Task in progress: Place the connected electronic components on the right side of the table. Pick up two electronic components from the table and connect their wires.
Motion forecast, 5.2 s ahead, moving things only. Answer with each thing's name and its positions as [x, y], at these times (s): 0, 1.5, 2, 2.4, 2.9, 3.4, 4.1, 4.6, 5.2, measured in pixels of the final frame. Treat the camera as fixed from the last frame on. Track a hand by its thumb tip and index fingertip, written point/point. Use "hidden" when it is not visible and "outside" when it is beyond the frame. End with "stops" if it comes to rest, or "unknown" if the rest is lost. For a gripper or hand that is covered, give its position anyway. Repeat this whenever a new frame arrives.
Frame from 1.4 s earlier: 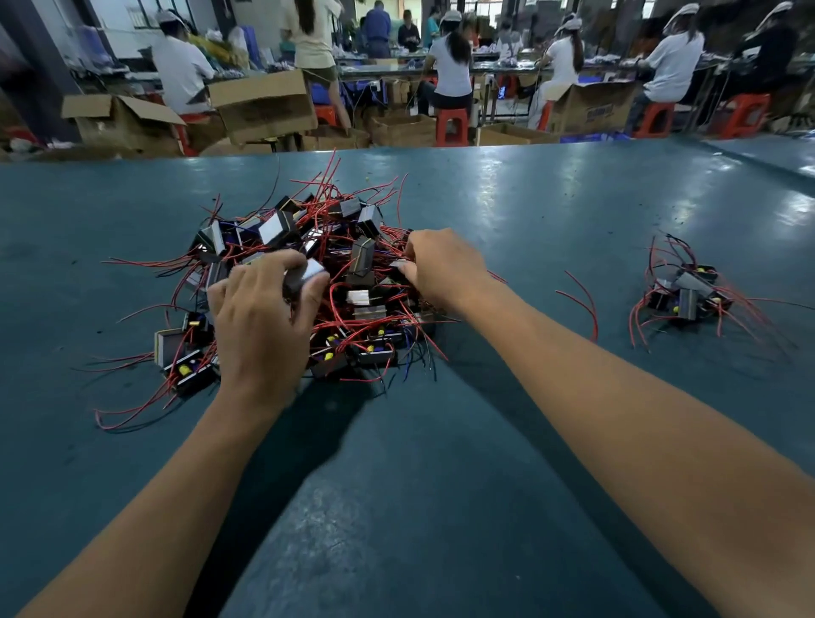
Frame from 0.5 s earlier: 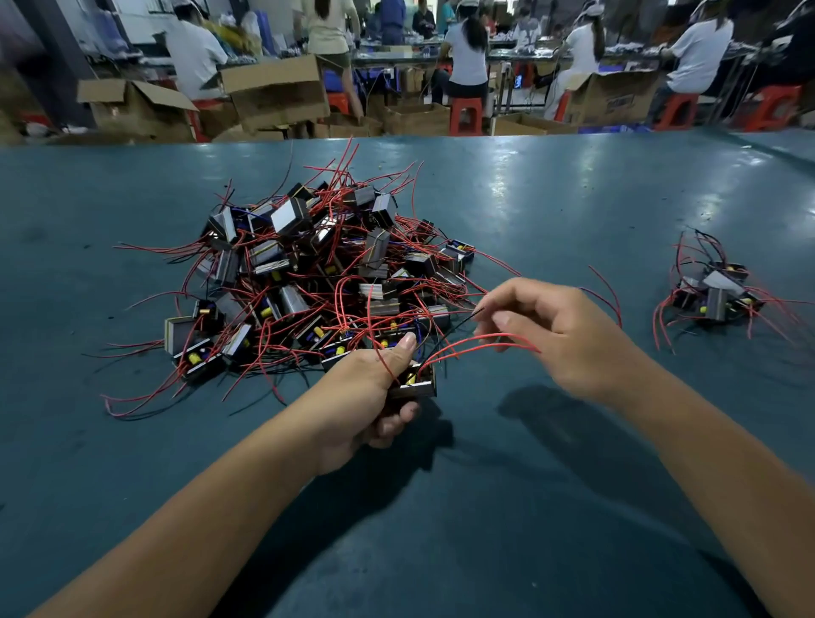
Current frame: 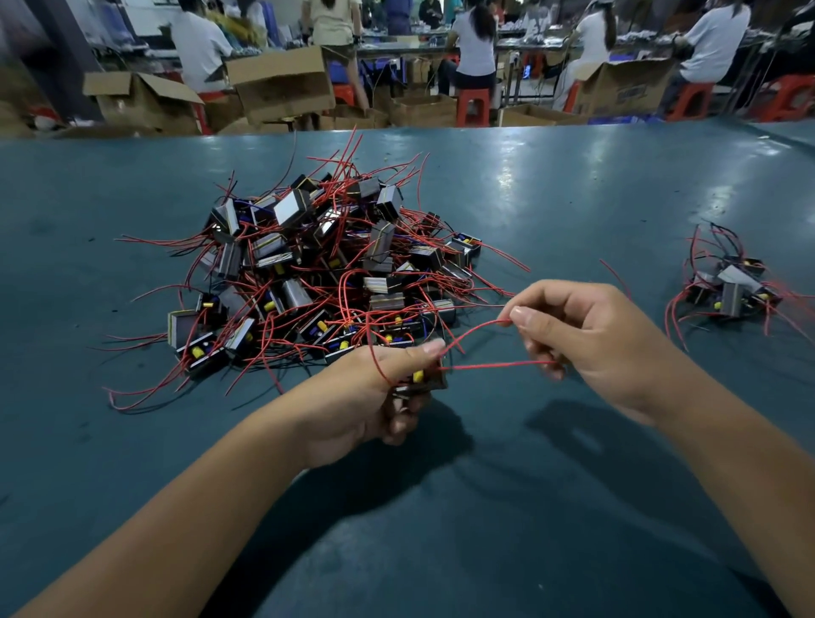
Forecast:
small black electronic module with red and black wires: [420, 378] [457, 367] [454, 352] [452, 347] [452, 367] [431, 348] [416, 418] [368, 421] [328, 419]
left hand: [448, 343]/[438, 389] [456, 383]/[451, 353] [457, 370]/[453, 336] [451, 354]/[446, 322] [458, 383]/[463, 341] [431, 363]/[427, 333] [339, 280]/[328, 268] [379, 431]/[375, 400] [336, 436]/[332, 402]
right hand: [511, 311]/[503, 328] [475, 329]/[470, 336] [529, 310]/[521, 307] [542, 288]/[550, 286] [455, 356]/[460, 351] [491, 351]/[484, 359] [458, 385]/[461, 401] [472, 371]/[484, 387] [399, 334]/[391, 315]

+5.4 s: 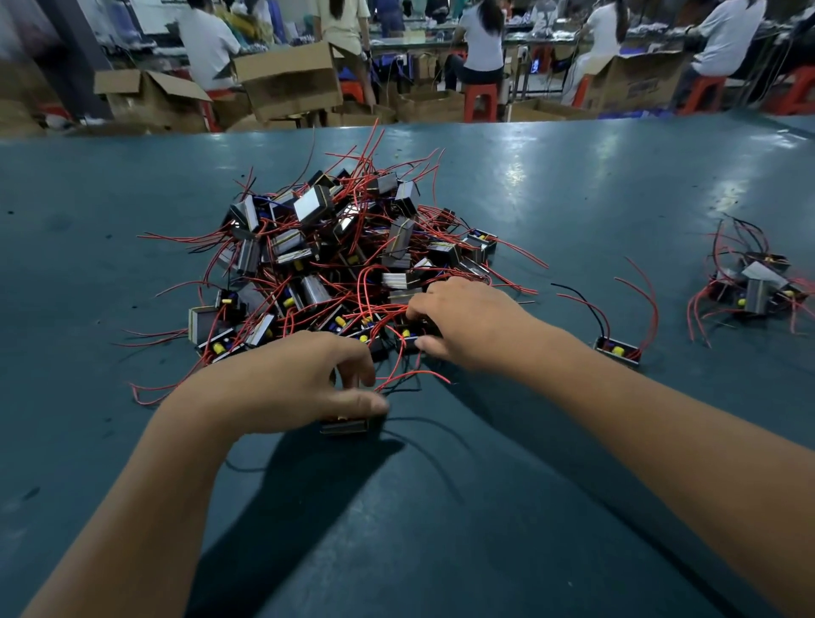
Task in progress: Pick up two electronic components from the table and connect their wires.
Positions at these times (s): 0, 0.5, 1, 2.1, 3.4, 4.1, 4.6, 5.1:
small black electronic module with red and black wires: [415, 336] [422, 338] [475, 353] [522, 413] [524, 353] [504, 374] [515, 404] [510, 420]
left hand: [389, 398]/[372, 390] [366, 351]/[393, 357] [390, 347]/[401, 345] [396, 316]/[390, 333] [493, 363]/[482, 377] [438, 341]/[450, 285] [476, 454]/[472, 438] [366, 391]/[371, 382]
right hand: [409, 338]/[409, 311] [425, 345]/[415, 306] [485, 362]/[478, 315] [500, 370]/[517, 309] [516, 374]/[523, 344] [512, 396]/[498, 359] [524, 428]/[501, 395] [512, 449]/[486, 383]

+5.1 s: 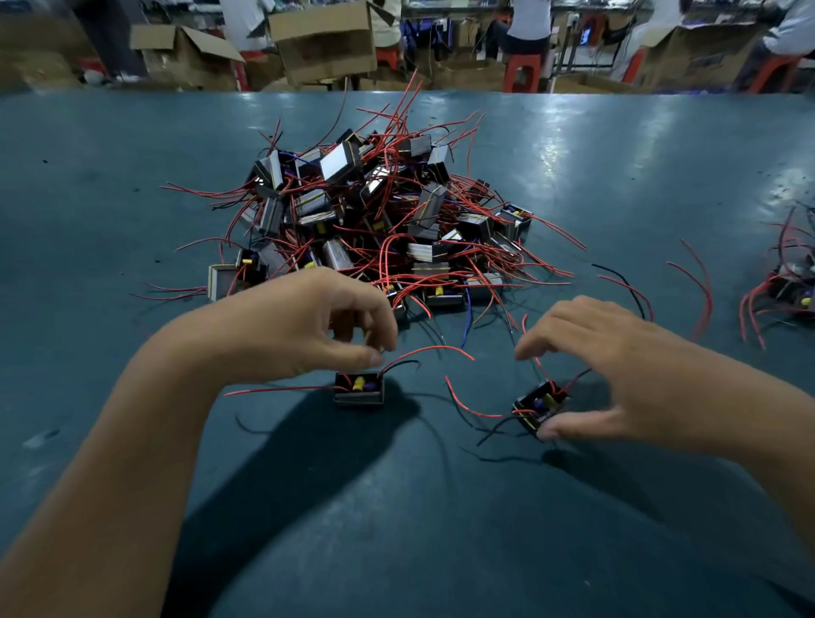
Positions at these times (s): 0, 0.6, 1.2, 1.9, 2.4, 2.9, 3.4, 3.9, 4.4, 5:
small black electronic module with red and black wires: [540, 406] [534, 396] [536, 404] [530, 397] [535, 409] [534, 408] [522, 392] [547, 383] [550, 383] hidden
left hand: [383, 362]/[390, 354] [385, 352]/[419, 373] [387, 327]/[426, 332] [513, 414]/[513, 384] [496, 420]/[497, 423] [517, 406]/[504, 408] [496, 378]/[511, 337] [522, 359]/[505, 368] [488, 423]/[469, 433] [434, 349]/[435, 341]
right hand: [537, 437]/[513, 365] [533, 381]/[530, 378] [533, 343]/[534, 355] [542, 344]/[540, 361] [563, 363]/[550, 374] [554, 406]/[552, 408] [534, 393]/[535, 405] [534, 365]/[527, 362] [532, 338]/[526, 345] [489, 355]/[491, 363]

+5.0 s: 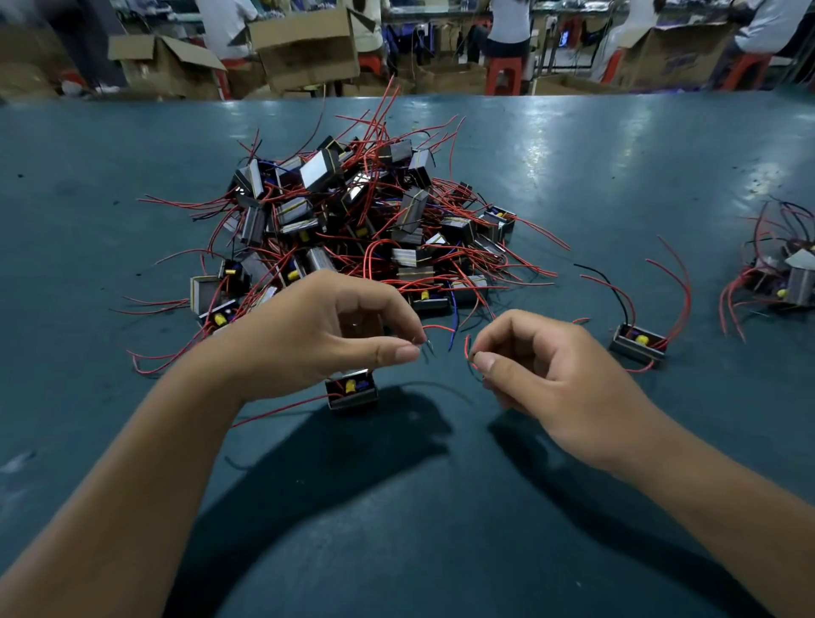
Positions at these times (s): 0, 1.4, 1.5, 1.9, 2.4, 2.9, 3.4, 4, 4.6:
small black electronic module with red and black wires: [352, 389] [355, 408] [356, 410] [360, 413] [366, 410] [367, 410] hidden hidden [360, 404]
left hand: [418, 355]/[420, 346] [452, 335]/[440, 342] [456, 338]/[442, 345] [460, 337]/[446, 346] [461, 338]/[447, 346] [464, 339]/[450, 347] [470, 343]/[453, 348] [478, 320]/[457, 327] [437, 305]/[445, 324]
right hand: [475, 359]/[477, 367] [483, 328]/[480, 334] [476, 331]/[474, 339] [475, 332]/[466, 339] [469, 333]/[468, 336] [470, 332]/[467, 336] [464, 327]/[469, 337] [470, 339]/[468, 342] [463, 344]/[466, 351]

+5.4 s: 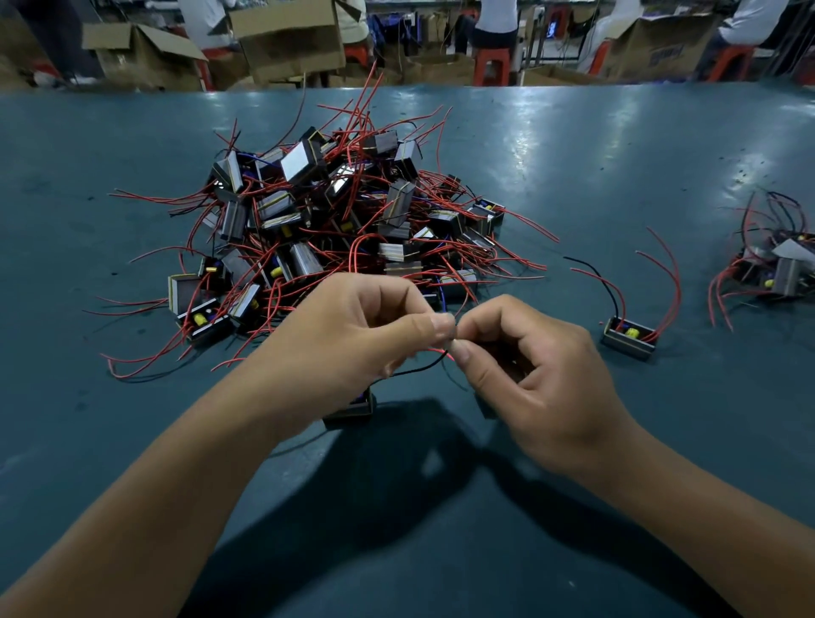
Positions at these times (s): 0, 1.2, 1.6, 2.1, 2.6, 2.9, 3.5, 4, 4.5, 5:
small black electronic module with red and black wires: [350, 408] [356, 402] [358, 405] [356, 406] [362, 408] stops
small black electronic module with red and black wires: [489, 403] [492, 387] [493, 398] [495, 395] [493, 392] [493, 390] [494, 387] [523, 377] [498, 392] [518, 384]
left hand: [451, 321]/[428, 353] [439, 342]/[444, 316] [455, 338]/[442, 334] [440, 314]/[432, 329] [451, 333]/[446, 325] [465, 337]/[448, 351] [444, 332]/[444, 314] [455, 330]/[446, 356] [448, 328]/[445, 308] [453, 337]/[442, 346]

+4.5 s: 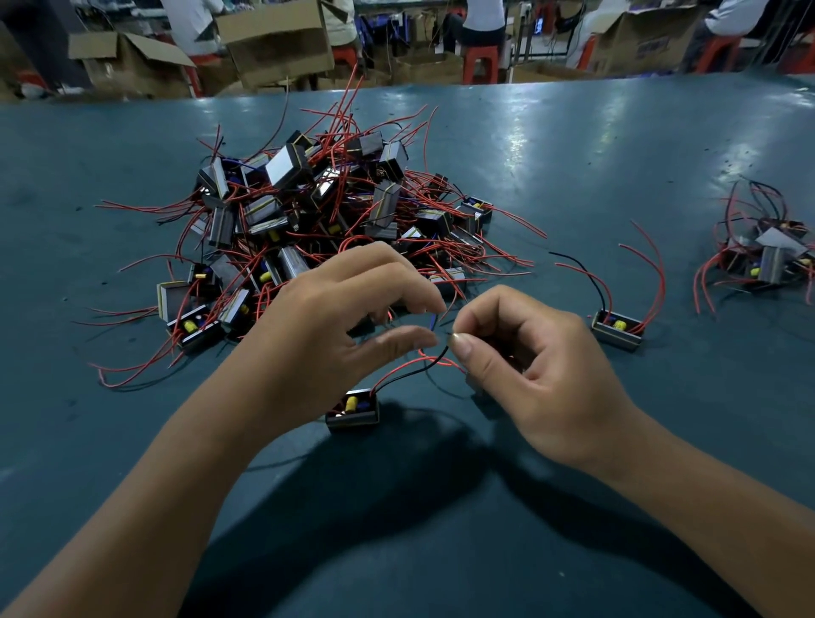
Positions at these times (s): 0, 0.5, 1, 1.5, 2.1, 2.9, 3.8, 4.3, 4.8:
small black electronic module with red and black wires: [484, 389] [504, 380] [484, 385] [481, 394] [484, 389] [486, 389] [498, 390] stops
left hand: [433, 327]/[429, 307] [438, 336]/[428, 345] [439, 328]/[438, 319] [453, 332]/[429, 332] [450, 342]/[443, 336] [445, 338]/[444, 337] [409, 355]/[451, 337] [431, 341]/[434, 352] [433, 325]/[427, 345]
right hand: [451, 340]/[458, 347] [448, 342]/[454, 350] [452, 338]/[456, 349] [450, 348]/[456, 356] [455, 343]/[458, 352] [455, 348]/[461, 357] [498, 302]/[474, 328] [470, 363]/[465, 356] [459, 344]/[467, 350]

